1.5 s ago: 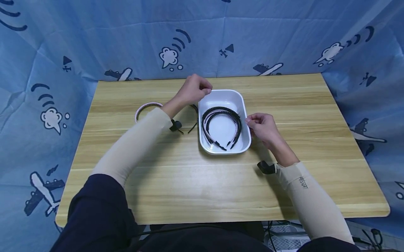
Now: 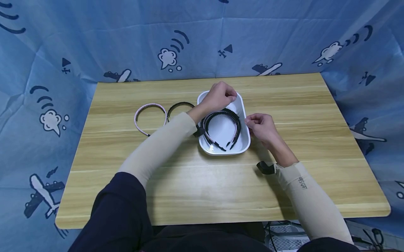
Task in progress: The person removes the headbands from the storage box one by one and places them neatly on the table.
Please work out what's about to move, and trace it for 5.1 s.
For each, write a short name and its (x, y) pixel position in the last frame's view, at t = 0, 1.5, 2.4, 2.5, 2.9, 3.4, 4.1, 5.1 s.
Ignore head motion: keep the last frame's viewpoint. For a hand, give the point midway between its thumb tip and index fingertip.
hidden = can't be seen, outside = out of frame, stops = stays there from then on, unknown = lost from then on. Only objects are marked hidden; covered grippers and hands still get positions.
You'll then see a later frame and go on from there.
left hand: (243, 97) (238, 106) stops

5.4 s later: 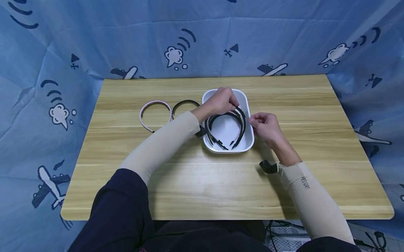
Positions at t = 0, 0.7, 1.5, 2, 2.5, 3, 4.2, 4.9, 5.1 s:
black toothed headband: (226, 122) (226, 120) (218, 115) (209, 112) (201, 111) (194, 111) (168, 110) (152, 111) (149, 111)
left hand: (244, 106) (244, 102) (233, 94) (224, 90) (216, 90) (207, 89) (180, 89) (164, 91) (161, 91)

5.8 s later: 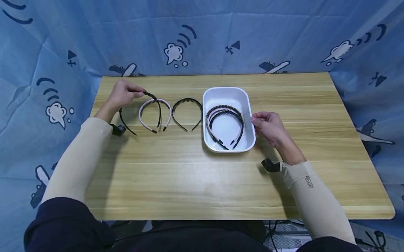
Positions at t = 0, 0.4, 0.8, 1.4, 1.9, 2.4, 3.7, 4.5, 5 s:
black toothed headband: (140, 112) (134, 114) (128, 115) (122, 116) (119, 116) (120, 117) stops
left hand: (152, 92) (145, 93) (139, 95) (134, 96) (133, 97) (134, 99) (135, 100) (134, 95) (141, 88)

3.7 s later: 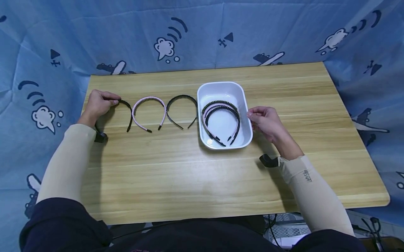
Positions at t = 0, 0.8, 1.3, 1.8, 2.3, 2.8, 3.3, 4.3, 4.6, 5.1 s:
left hand: (127, 99) (125, 94) (132, 87) (142, 83) (154, 80) (171, 78) (188, 78) (221, 83) (230, 83) (242, 84)

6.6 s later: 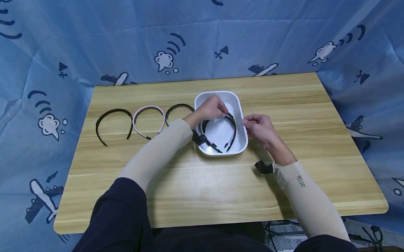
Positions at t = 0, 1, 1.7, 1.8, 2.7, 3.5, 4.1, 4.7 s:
black wavy headband: (219, 134) (221, 131) (223, 130) (223, 129) (215, 128) (203, 128) (193, 129) (182, 135)
left hand: (233, 115) (235, 113) (238, 111) (238, 110) (229, 107) (217, 107) (204, 108) (194, 114)

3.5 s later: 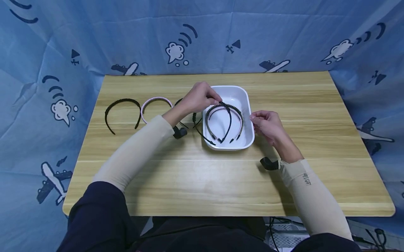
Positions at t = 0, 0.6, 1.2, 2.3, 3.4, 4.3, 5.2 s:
black wavy headband: (212, 122) (202, 123) (190, 129) (186, 144) (188, 152) stops
left hand: (226, 101) (214, 103) (203, 107) (199, 125) (202, 134) stops

